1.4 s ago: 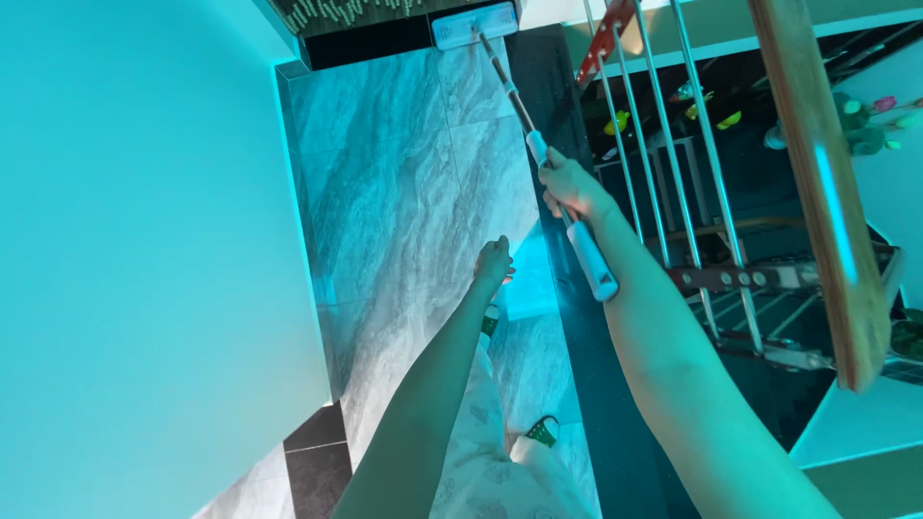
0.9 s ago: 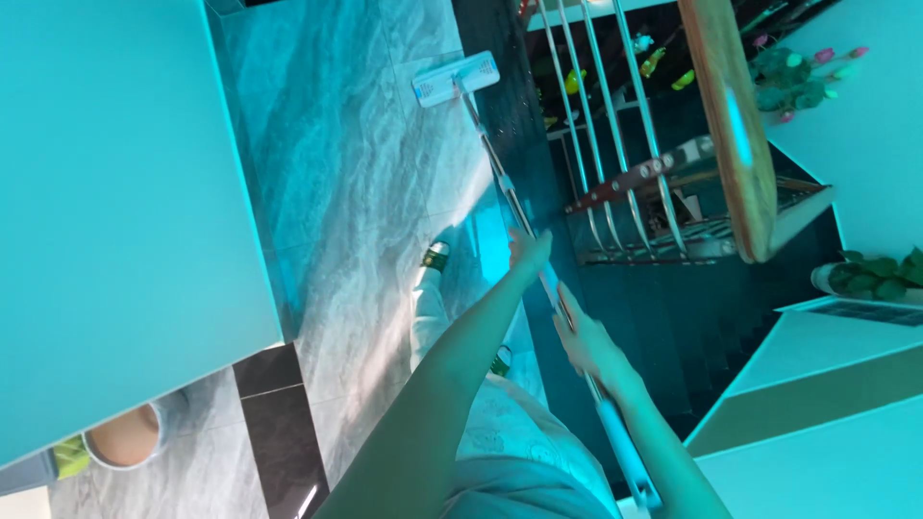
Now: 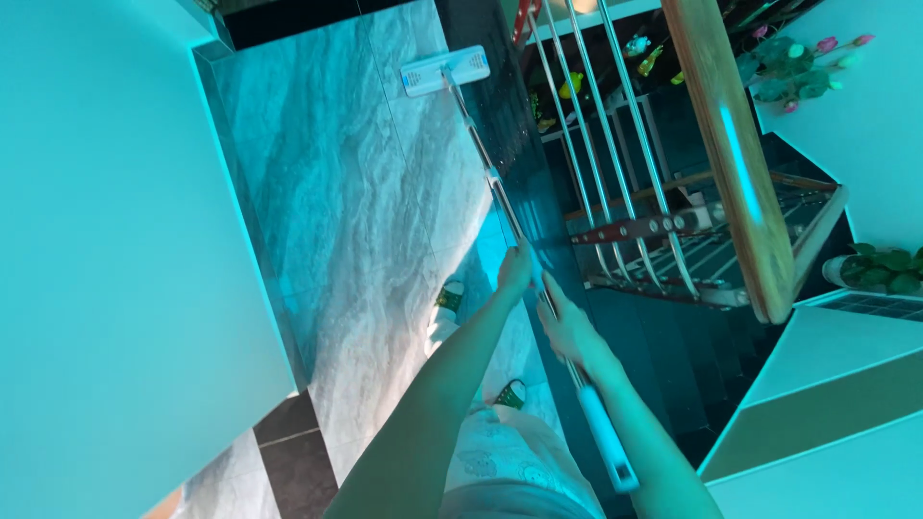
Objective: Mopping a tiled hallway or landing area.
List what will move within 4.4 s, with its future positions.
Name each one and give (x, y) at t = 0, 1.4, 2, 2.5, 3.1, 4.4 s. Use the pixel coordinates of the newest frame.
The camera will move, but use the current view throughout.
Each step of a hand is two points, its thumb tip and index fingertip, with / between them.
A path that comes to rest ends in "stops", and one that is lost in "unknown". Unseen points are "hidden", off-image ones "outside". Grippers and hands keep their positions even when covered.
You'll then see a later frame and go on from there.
flat mop with metal handle: (492, 176) (554, 411) (533, 398) (435, 276) (412, 327) (318, 388)
left hand: (524, 239)/(525, 253) (590, 439)/(584, 432) (567, 414)/(554, 414) (414, 343)/(421, 347) (410, 352)/(416, 356) (369, 397)/(378, 399)
right hand: (538, 306)/(546, 270) outside outside (469, 365)/(474, 326) (442, 437)/(455, 395) (365, 499)/(383, 453)

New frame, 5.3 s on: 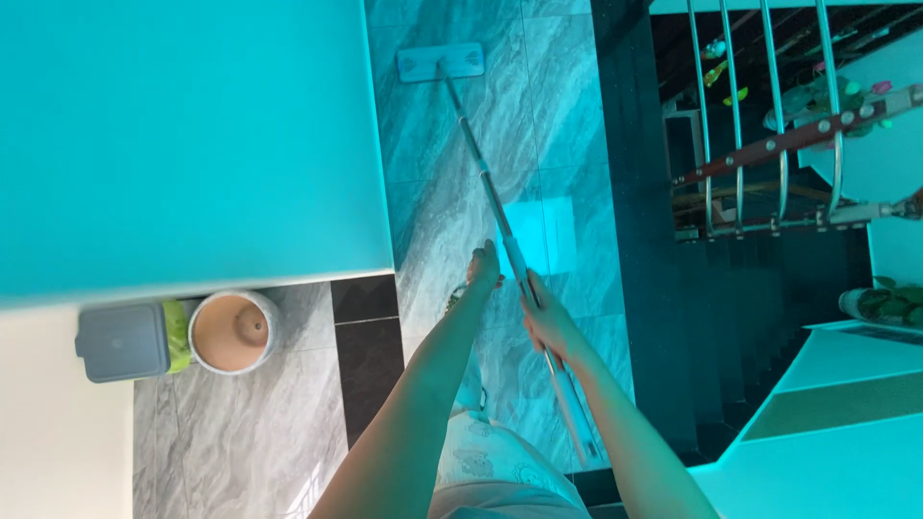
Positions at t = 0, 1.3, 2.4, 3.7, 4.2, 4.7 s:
flat mop with metal handle: (486, 179) (422, 182) (463, 376) (362, 371) (376, 399) (508, 269)
left hand: (491, 242)/(490, 255) (429, 245)/(428, 255) (492, 399)/(472, 391) (356, 443)/(346, 397) (345, 474)/(345, 420) (442, 296)/(442, 296)
right hand: (523, 299)/(530, 270) (431, 271)/(442, 247) outside outside outside (459, 322)/(475, 315)

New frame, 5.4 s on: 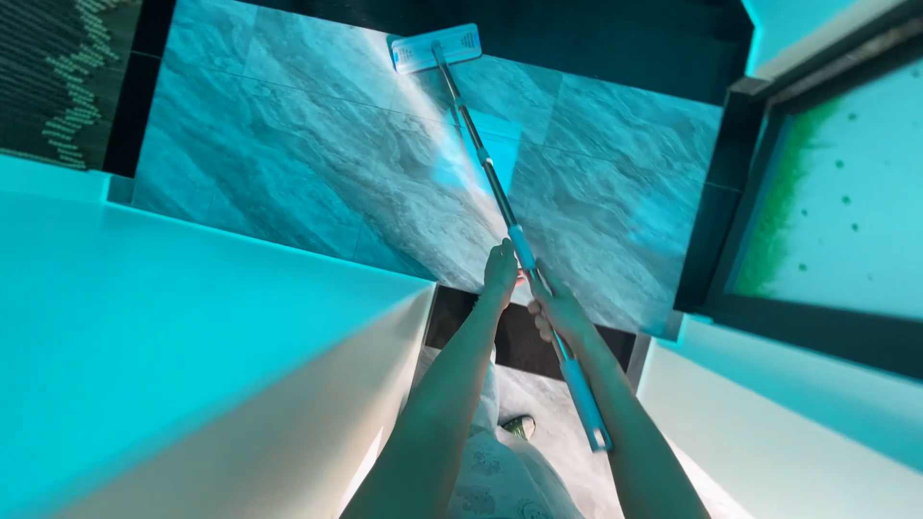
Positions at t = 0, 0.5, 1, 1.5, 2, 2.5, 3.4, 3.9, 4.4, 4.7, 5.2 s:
flat mop with metal handle: (490, 173) (547, 339) (530, 260) (533, 128) (552, 219) (586, 393) (601, 178) (620, 153) (625, 338) (630, 427) (645, 370)
left hand: (507, 242)/(514, 249) (580, 408)/(541, 379) (558, 303)/(532, 299) (527, 185)/(523, 196) (568, 279)/(549, 261) (600, 467)/(567, 430) (549, 253)/(552, 268) (566, 238)/(567, 253) (636, 383)/(608, 370) (633, 511)/(610, 486) (640, 423)/(625, 417)
right hand: (534, 281)/(537, 261) outside/(607, 514) (562, 419)/(566, 388) (545, 194)/(552, 181) (572, 331)/(576, 308) outside (601, 263)/(599, 252) (623, 215)/(618, 210) (643, 482)/(644, 453) outside outside

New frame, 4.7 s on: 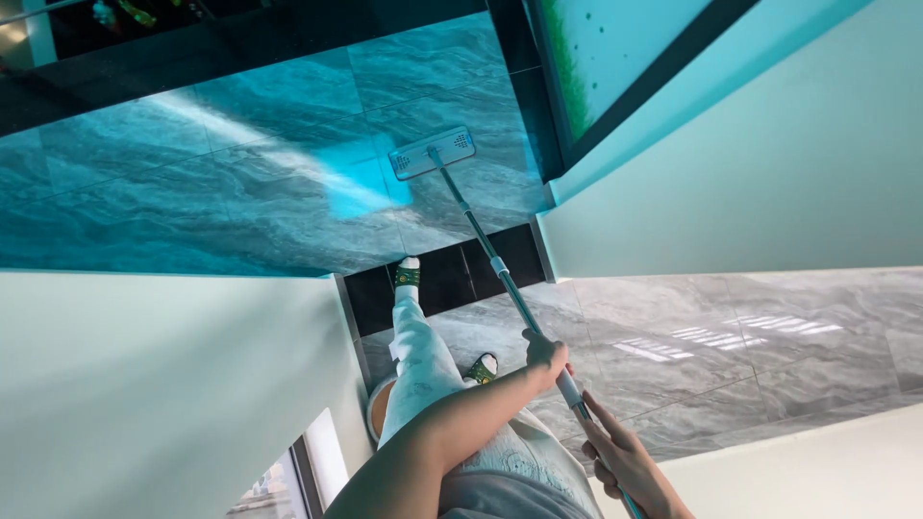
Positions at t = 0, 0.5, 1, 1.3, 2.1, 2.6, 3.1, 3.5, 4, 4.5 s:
flat mop with metal handle: (499, 267) (483, 214) (431, 53) (420, 1) (551, 207) (562, 178) (517, 71) outside outside (547, 199)
left hand: (555, 341)/(534, 336) (525, 270)/(515, 274) (437, 155)/(445, 170) (424, 128)/(436, 146) (607, 271)/(591, 280) (609, 248)/(586, 249) (549, 124)/(530, 138) (483, 112)/(486, 129) (486, 126)/(492, 142) (588, 241)/(555, 244)
right hand: (583, 414)/(583, 390) (550, 324)/(551, 304) (461, 110)/(462, 104) (446, 48)/(443, 50) (625, 311)/(618, 293) (639, 266)/(630, 254) (562, 121)/(555, 124) (520, 21)/(519, 25) (519, 54)/(515, 56) (623, 303)/(615, 283)

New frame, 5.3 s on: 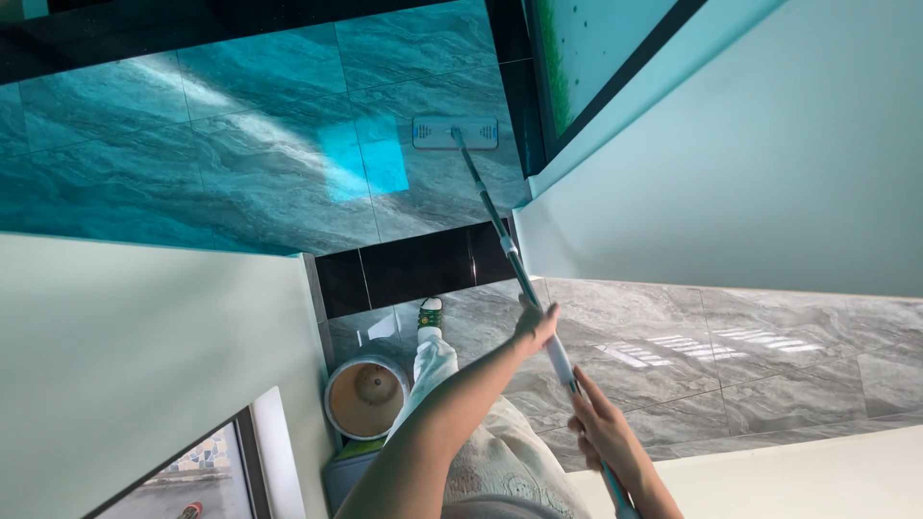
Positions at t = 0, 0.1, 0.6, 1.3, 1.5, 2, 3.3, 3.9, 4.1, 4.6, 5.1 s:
flat mop with metal handle: (509, 248) (502, 226) (477, 86) (477, 241) (490, 316) (491, 341) (353, 192) (472, 295) (536, 334) (532, 339) (496, 324)
left hand: (556, 305)/(519, 296) (543, 276)/(515, 272) (475, 208)/(476, 220) (530, 283)/(497, 280) (556, 378)/(507, 353) (578, 410)/(526, 384) (421, 225)/(421, 217) (559, 320)/(555, 318) (660, 365)/(643, 363) (618, 339)/(608, 348) (557, 312)/(546, 299)
right hand: (576, 393)/(576, 369) (558, 354)/(561, 331) (499, 142)/(499, 140) (537, 376)/(539, 348) (587, 495)/(585, 455) (628, 518)/(618, 477) (419, 266)/(411, 249) (646, 398)/(626, 374) unknown

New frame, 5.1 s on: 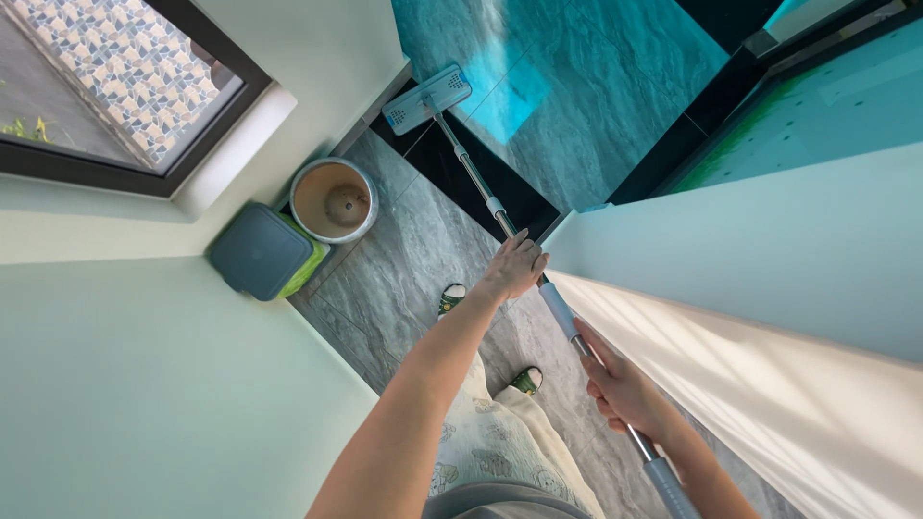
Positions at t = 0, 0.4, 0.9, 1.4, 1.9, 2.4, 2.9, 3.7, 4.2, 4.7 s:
flat mop with metal handle: (500, 216) (557, 300) (600, 364) (524, 308) (525, 337) (615, 452) (589, 499) (525, 484) outside outside
left hand: (539, 272)/(542, 257) (617, 353)/(606, 345) (685, 427)/(665, 420) (563, 327)/(560, 320) (576, 357)/(565, 342) (708, 474)/(687, 468) (661, 502)/(653, 510) (564, 464)/(562, 447) outside outside
right hand: (580, 359)/(576, 326) (684, 480)/(669, 440) outside/(756, 496) (633, 458)/(618, 410) (615, 455)/(600, 412) outside outside outside outside outside

